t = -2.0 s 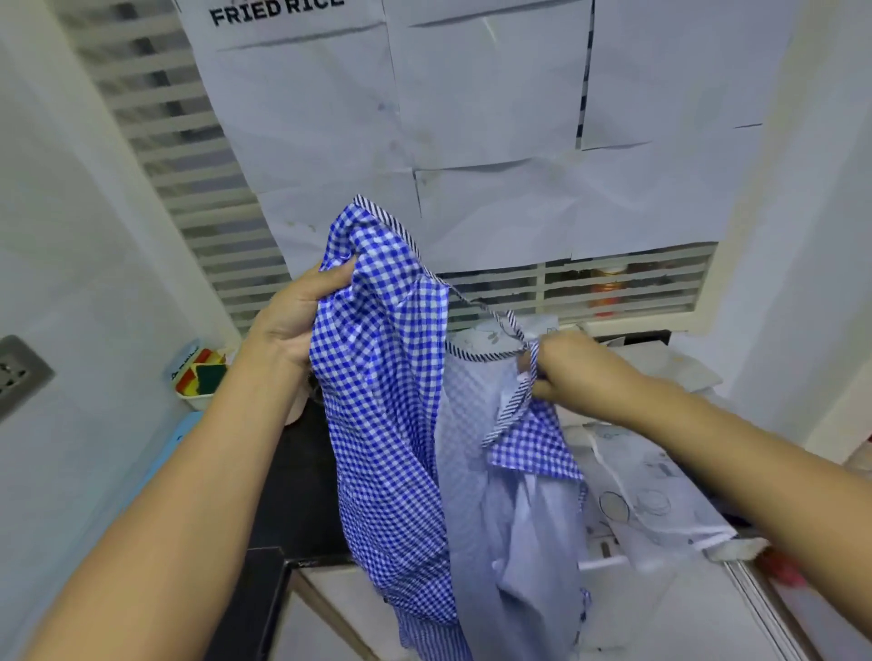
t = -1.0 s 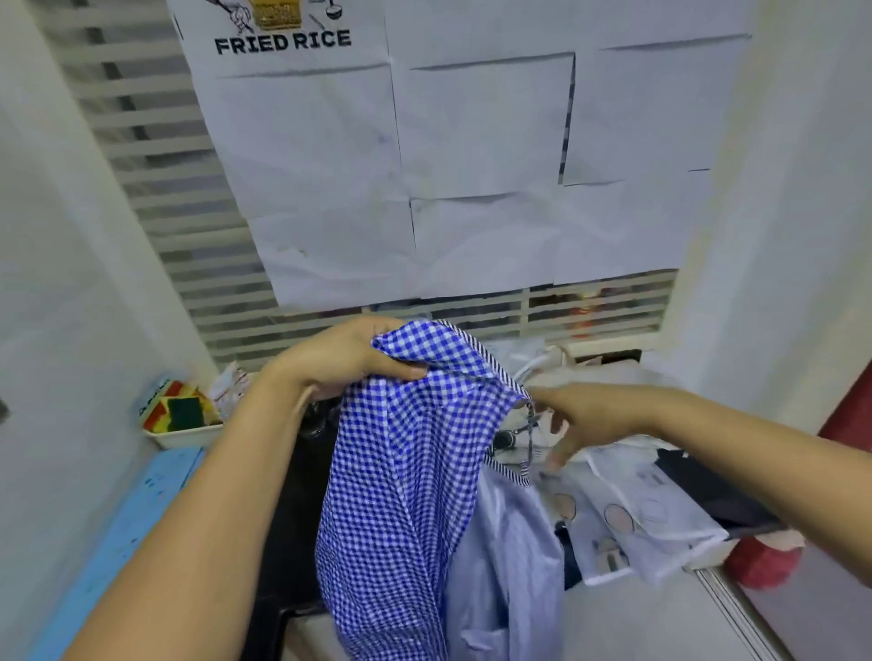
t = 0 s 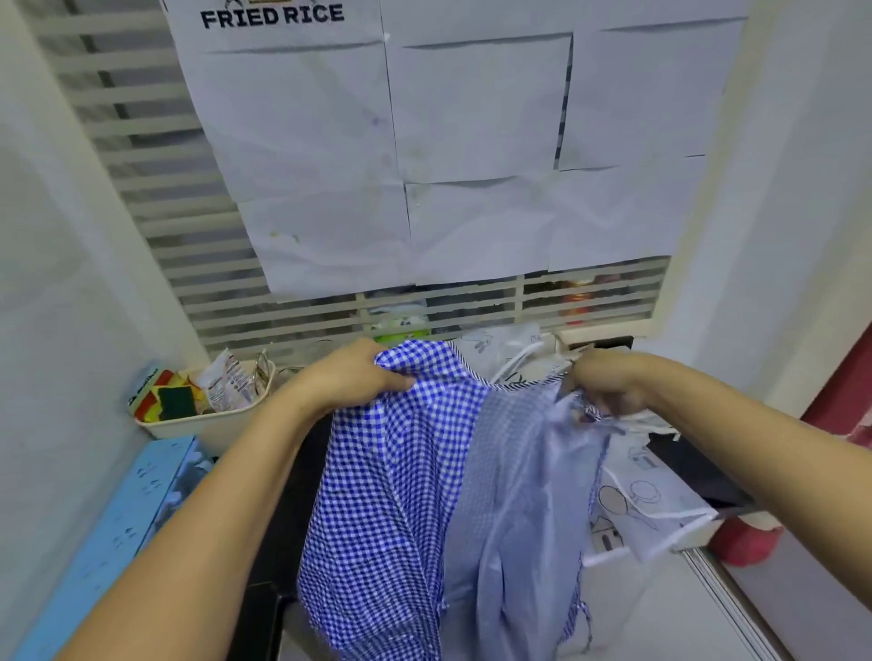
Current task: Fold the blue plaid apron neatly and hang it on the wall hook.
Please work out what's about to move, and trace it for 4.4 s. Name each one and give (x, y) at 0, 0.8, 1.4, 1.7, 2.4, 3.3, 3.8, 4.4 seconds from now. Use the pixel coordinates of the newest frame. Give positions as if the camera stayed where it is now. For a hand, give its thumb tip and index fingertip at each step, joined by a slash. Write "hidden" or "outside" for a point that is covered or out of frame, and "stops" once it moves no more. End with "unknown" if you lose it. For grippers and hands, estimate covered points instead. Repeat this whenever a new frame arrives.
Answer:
blue plaid apron: (456, 497) (517, 418) (557, 410) (541, 427) (441, 419) (514, 426) (499, 421) (534, 398)
left hand: (415, 378)/(407, 390) (447, 279)/(458, 275) (501, 349)/(499, 336) (522, 415)/(527, 423) (367, 395)/(355, 387) (464, 375)/(465, 371) (447, 387)/(434, 370) (531, 385)/(505, 362)
right hand: (566, 398)/(558, 399) (558, 273)/(579, 273) (526, 230)/(560, 239) (507, 233)/(518, 246) (612, 228)/(616, 245) (630, 354)/(639, 336) (542, 329)/(538, 332) (568, 371)/(541, 341)

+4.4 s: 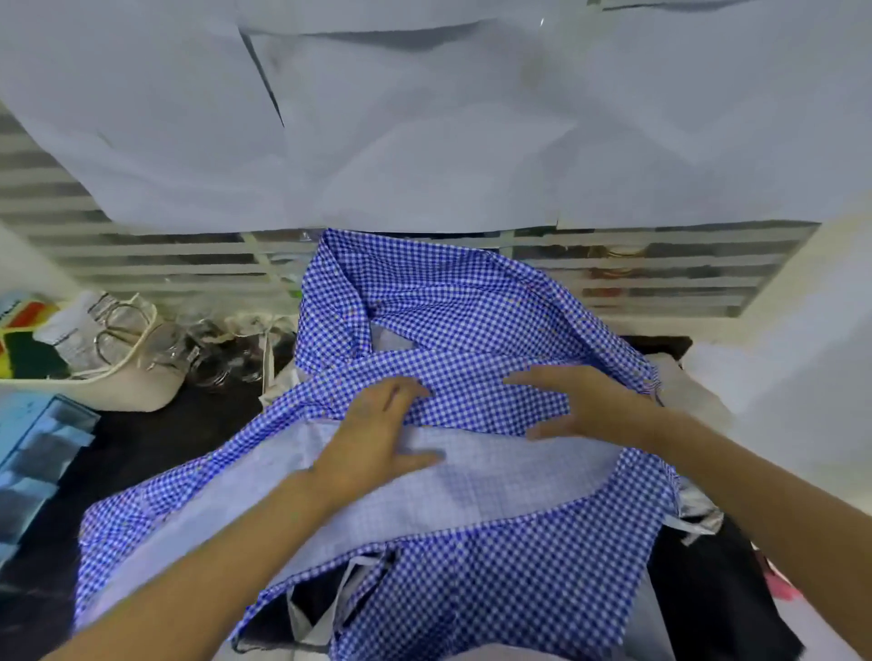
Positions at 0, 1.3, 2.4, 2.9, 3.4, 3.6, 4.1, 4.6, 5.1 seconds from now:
blue plaid apron: (450, 470) (459, 458) (406, 479) (396, 470) (352, 428) (351, 430) (347, 436) (344, 445) (317, 516)
left hand: (445, 453)/(427, 392) (375, 546)/(377, 546) outside (90, 618)/(88, 617) (26, 433)/(17, 410) (82, 471)/(37, 443) (42, 603)/outside outside outside
right hand: (525, 432)/(500, 365) (385, 574)/(367, 480) (389, 512)/(403, 492) (328, 452)/(331, 424) (373, 280)/(377, 269) (325, 354)/(299, 326) (262, 473)/(278, 463) (274, 610)/(247, 573) outside

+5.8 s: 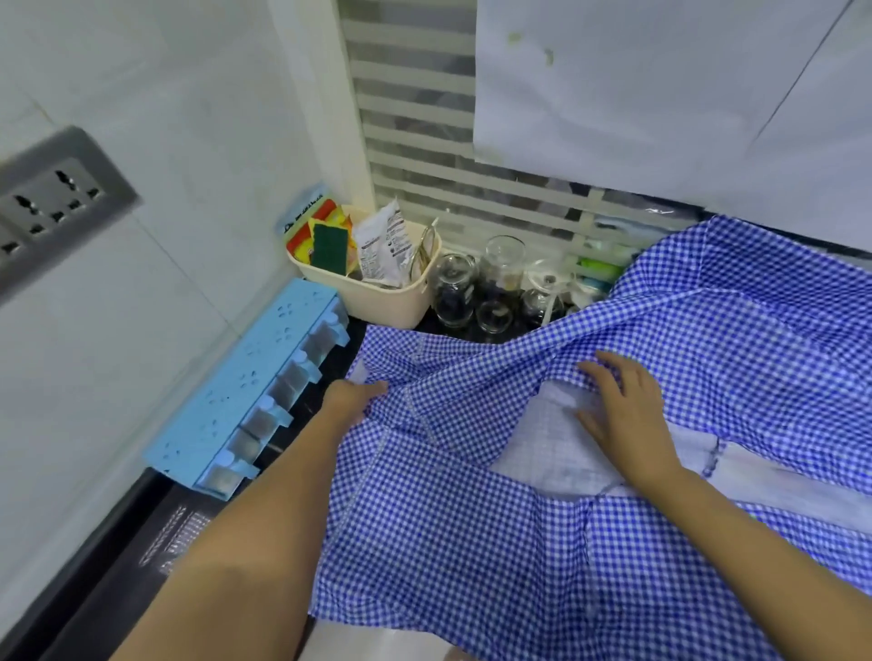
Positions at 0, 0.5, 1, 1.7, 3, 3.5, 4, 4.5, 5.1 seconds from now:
blue plaid apron: (627, 470) (618, 447) (618, 446) (634, 463) (684, 512) (687, 496) (688, 495) (713, 505) (763, 533)
left hand: (388, 387)/(368, 395) (345, 316)/(341, 328) (385, 310)/(357, 297) (383, 433)/(389, 422) (577, 397)/(573, 349) (593, 369)/(579, 349) (575, 337)/(566, 329) outside/(809, 546) outside/(850, 508)
right hand: (580, 416)/(585, 372) (577, 454)/(541, 421) (557, 476)/(524, 432) (525, 528)/(549, 519) (770, 514)/(793, 525) outside outside outside outside

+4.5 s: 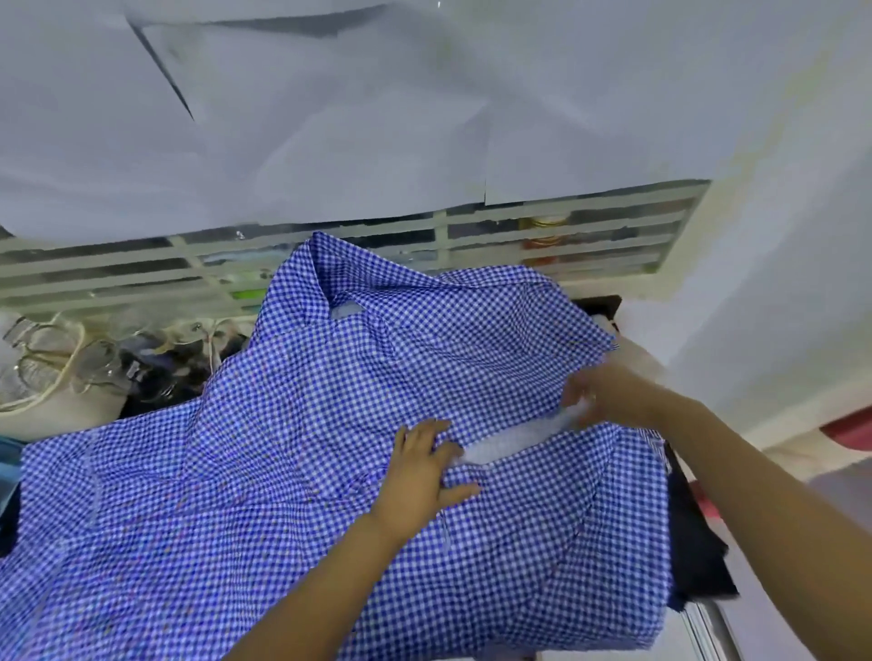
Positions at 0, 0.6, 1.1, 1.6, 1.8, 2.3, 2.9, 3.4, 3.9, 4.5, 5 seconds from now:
blue plaid apron: (361, 470) (376, 481) (397, 467) (401, 452) (396, 446) (392, 438) (374, 460) (373, 502) (369, 566) (339, 609) outside
left hand: (480, 480)/(455, 460) (447, 416)/(434, 425) (522, 483)/(506, 456) (475, 431)/(459, 429) (467, 438)/(450, 443) (445, 452)/(456, 454) (486, 582)/(492, 483) (493, 585)/(509, 535) outside (540, 631)/(570, 651) outside
right hand: (567, 428)/(568, 411) (636, 446)/(648, 440) (598, 386)/(605, 402) (699, 481)/(712, 468) (716, 372)/(714, 374) (724, 426)/(754, 406) (605, 650)/(623, 619) outside outside outside outside

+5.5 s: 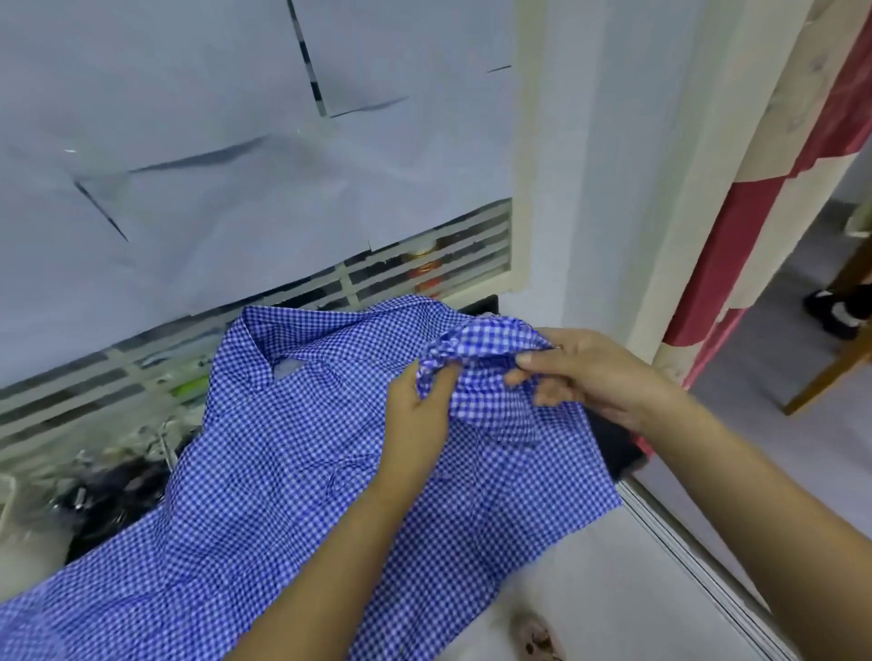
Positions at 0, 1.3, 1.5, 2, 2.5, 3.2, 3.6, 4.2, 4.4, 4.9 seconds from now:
blue plaid apron: (334, 484) (356, 435) (352, 439) (348, 451) (335, 428) (326, 476) (338, 495) (350, 487) (344, 506) (335, 514)
left hand: (453, 361)/(468, 364) (283, 371)/(223, 386) (284, 374)/(221, 391) (255, 419)/(218, 405) (210, 236)/(207, 249) (518, 410)/(486, 433) (474, 453)/(465, 403) (430, 433)/(394, 369) (390, 426)/(357, 392) outside
right hand: (514, 366)/(499, 346) (416, 383)/(401, 340) (418, 365)/(418, 329) (414, 380)/(413, 351) (400, 382)/(397, 359) (523, 344)/(484, 379) (529, 457)/(538, 478) (541, 433)/(552, 429) (475, 452)/(477, 433) (260, 600)/(230, 553)

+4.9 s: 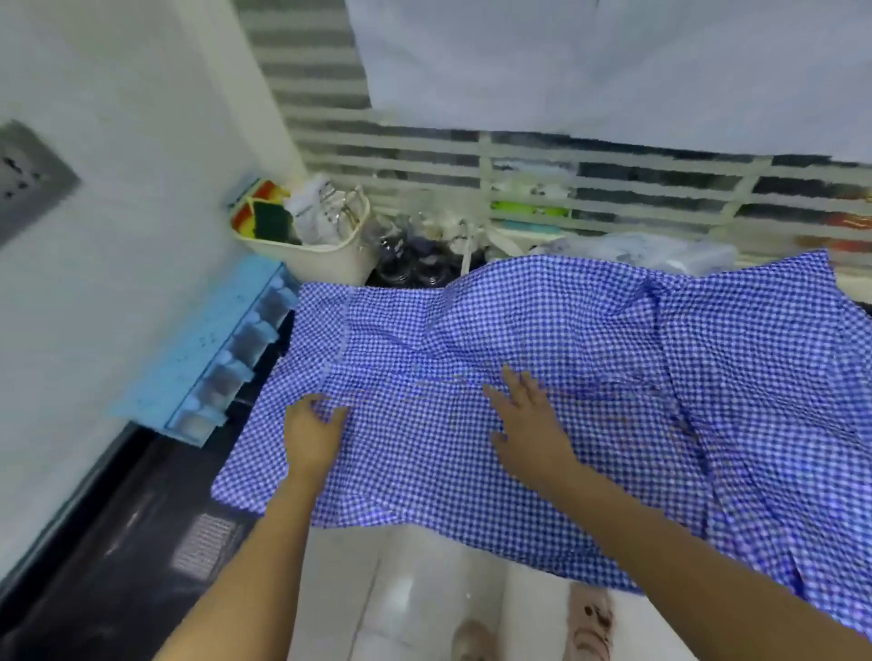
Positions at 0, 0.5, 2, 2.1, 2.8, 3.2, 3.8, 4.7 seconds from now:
blue plaid apron: (579, 409) (526, 400) (694, 465) (738, 477) (785, 441) (753, 429) (758, 442) (755, 440)
left hand: (348, 411)/(322, 405) (306, 382)/(249, 384) (578, 366)/(646, 303) (660, 339)/(715, 267) (821, 331)/(806, 240) (679, 305)/(657, 266) (745, 320)/(701, 258) (574, 552)/(592, 565)
right hand: (491, 422)/(488, 371) (483, 429)/(495, 368) (750, 429)/(727, 430) (812, 442)/(786, 449) outside outside outside outside/(582, 597)

